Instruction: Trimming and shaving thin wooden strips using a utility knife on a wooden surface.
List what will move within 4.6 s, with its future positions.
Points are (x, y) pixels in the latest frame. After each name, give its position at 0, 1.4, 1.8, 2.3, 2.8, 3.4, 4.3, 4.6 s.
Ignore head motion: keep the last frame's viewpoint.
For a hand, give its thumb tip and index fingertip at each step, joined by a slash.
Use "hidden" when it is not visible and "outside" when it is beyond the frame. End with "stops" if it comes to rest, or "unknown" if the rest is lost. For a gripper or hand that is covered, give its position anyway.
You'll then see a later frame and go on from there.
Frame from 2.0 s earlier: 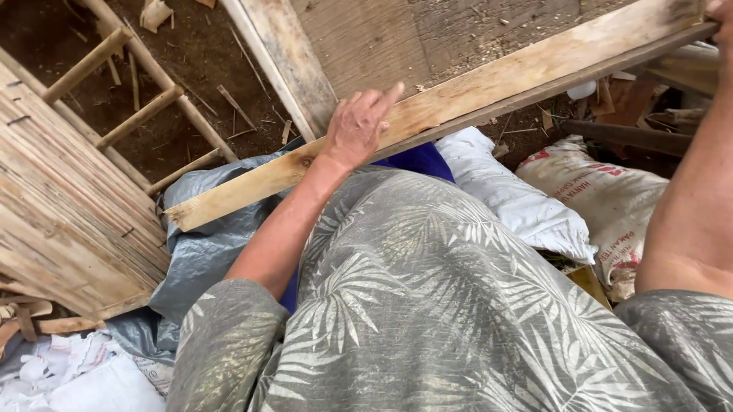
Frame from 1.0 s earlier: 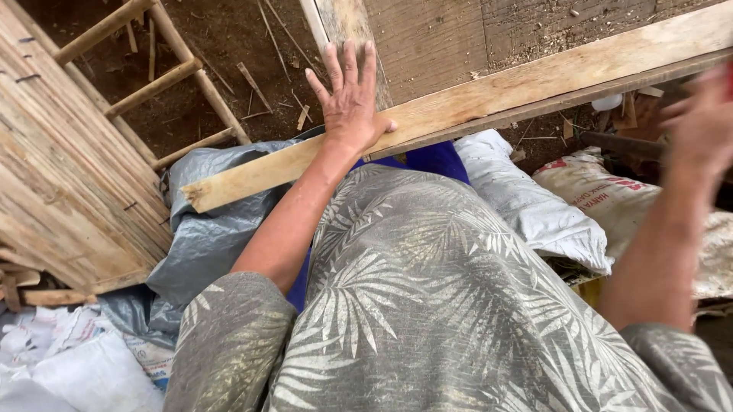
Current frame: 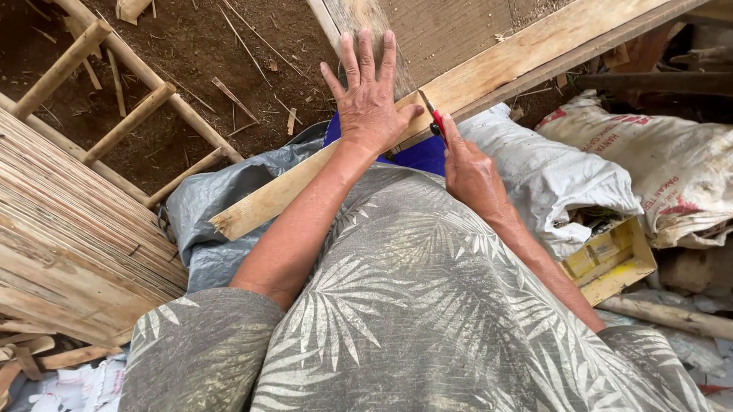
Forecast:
red utility knife: (435, 119) (435, 119) (434, 119) (432, 119) (434, 124) (441, 132) (557, 94) (575, 92)
long pale wooden strip: (458, 92) (451, 97) (451, 96) (450, 97) (449, 97) (449, 97) (467, 22) outside
left hand: (423, 107)/(388, 35) (420, 110)/(386, 40) (420, 110)/(386, 40) (417, 107)/(385, 42) (418, 107)/(385, 41) (422, 111)/(384, 42) (377, 50)/(374, 49) outside
right hand: (449, 154)/(448, 116) (449, 156)/(447, 118) (449, 157)/(446, 119) (454, 161)/(443, 118) (456, 168)/(445, 125) (458, 181)/(452, 131) (537, 117)/(561, 88) (554, 108)/(581, 89)

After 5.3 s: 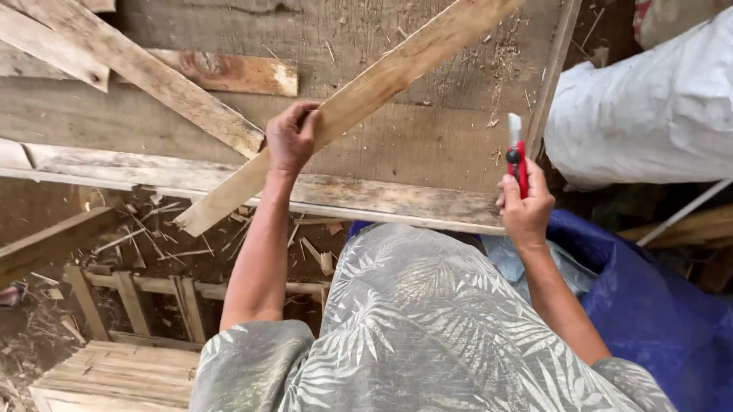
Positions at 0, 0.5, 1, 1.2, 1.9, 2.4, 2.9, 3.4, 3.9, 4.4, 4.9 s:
red utility knife: (517, 157) (450, 140) (366, 102) (323, 75) (312, 64) (316, 74) (325, 99) (311, 67) (316, 80) (385, 108) (407, 20)
long pale wooden strip: (384, 80) (345, 50) (338, 44) (341, 39) (331, 40) (329, 43) (331, 40) (334, 37) (326, 42) (350, 19) (351, 42)
left hand: (318, 114)/(320, 111) (310, 61)/(315, 59) (297, 57)/(280, 31) (293, 52)/(273, 24) (292, 48)/(278, 25) (290, 46)/(279, 29) unknown
right hand: (510, 176)/(518, 160) (443, 165)/(453, 138) (371, 126)/(373, 92) (336, 102)/(329, 67) (331, 90)/(319, 58) (337, 105)/(323, 71) (342, 126)/(331, 94) (331, 94)/(315, 57) (336, 108)/(321, 75) (381, 123)/(389, 98) (387, 48)/(392, 46)

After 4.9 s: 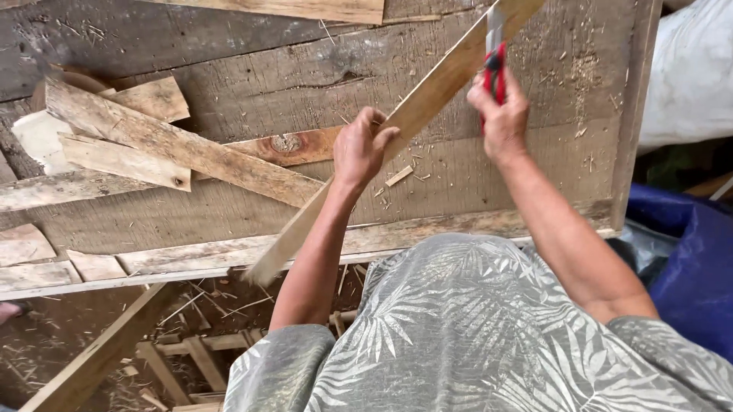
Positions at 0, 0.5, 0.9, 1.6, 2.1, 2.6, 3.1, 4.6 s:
red utility knife: (494, 59) (540, 119) (571, 104) (688, 31) (640, 74) (610, 100) (638, 191) (669, 207)
long pale wooden strip: (435, 92) (489, 138) (496, 123) (592, 98) (621, 101) (561, 100) (579, 62) (571, 81)
short pale wooden strip with dark knot: hidden hidden hidden (255, 177) (277, 165) stops
left hand: (398, 132)/(386, 126) (437, 221)/(438, 221) (416, 199)/(411, 216) (377, 124)/(370, 108) (495, 192)/(494, 185) (537, 217)/(531, 201) (566, 189)/(557, 174) (591, 168)/(569, 162)
right hand: (474, 90)/(480, 86) (519, 88)/(547, 83) (527, 101)/(550, 95) (630, 73)/(618, 69) (620, 75)/(618, 90) (580, 132)/(565, 124) (615, 199)/(613, 197) (639, 210)/(640, 212)

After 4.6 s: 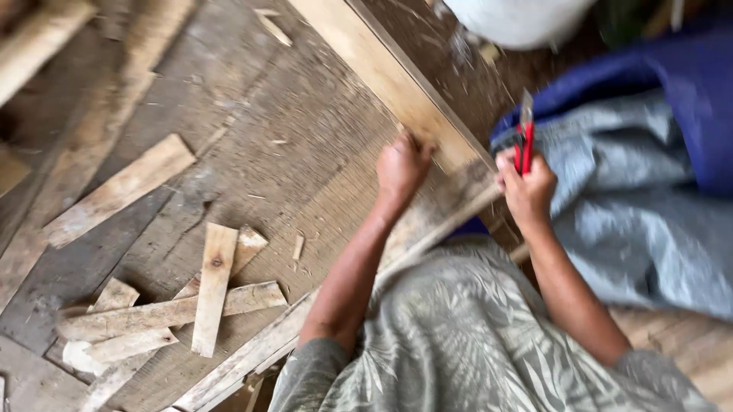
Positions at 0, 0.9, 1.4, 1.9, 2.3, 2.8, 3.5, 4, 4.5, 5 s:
red utility knife: (525, 135) (508, 130) (462, 159) (372, 202) (341, 225) (209, 288) (158, 210) (162, 125) (177, 211) (191, 291)
long pale wooden strip: (384, 74) (367, 40) (418, 54) stops
short pale wooden strip with dark knot: (214, 290) (214, 290) (214, 290) (214, 290) (214, 290) (208, 288) (173, 226) (164, 153) (173, 226) (183, 298)
left hand: (434, 146)/(415, 150) (388, 80)/(341, 55) (357, 250)/(351, 236) (281, 306)/(253, 314) (280, 306)/(252, 313) (227, 353)/(195, 367) (202, 362)/(178, 373) (200, 366)/(183, 370) (202, 366)/(184, 371) (183, 361)/(173, 361)
right hand: (500, 155)/(505, 155) (490, 152)/(492, 149) (451, 182)/(456, 179) (383, 220)/(381, 217) (356, 238)/(353, 231) (222, 294)/(215, 288) (183, 226)/(168, 216) (180, 137)/(177, 126) unknown

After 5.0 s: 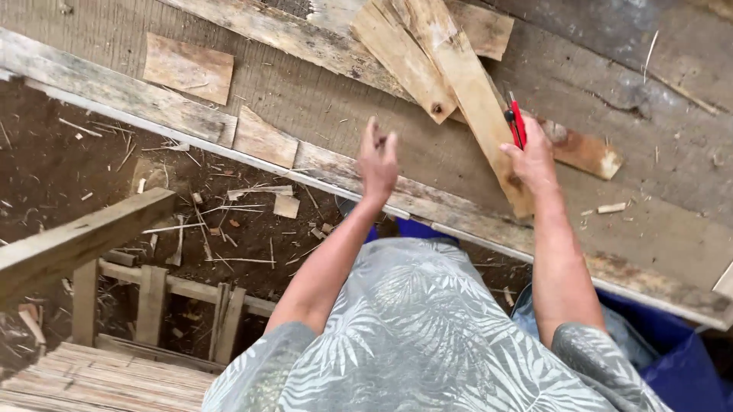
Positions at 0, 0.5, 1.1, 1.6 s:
red utility knife: (517, 121) (500, 116) (500, 120) (488, 130)
short pale wooden strip with dark knot: (481, 109) (445, 84) (576, 69) (576, 69)
mottled brown wooden strip: (460, 85) (461, 69) (606, 46) (606, 46)
long weathered strip with reddish knotted end: (355, 63) (345, 75) (397, 79) (395, 92)
left hand: (393, 139)/(373, 122) (340, 77)/(322, 84) (349, 79)/(314, 70) (310, 61)/(286, 69)
right hand: (500, 146)/(517, 118) (492, 149)/(508, 132) (501, 124)/(509, 114) (491, 139)/(489, 130)

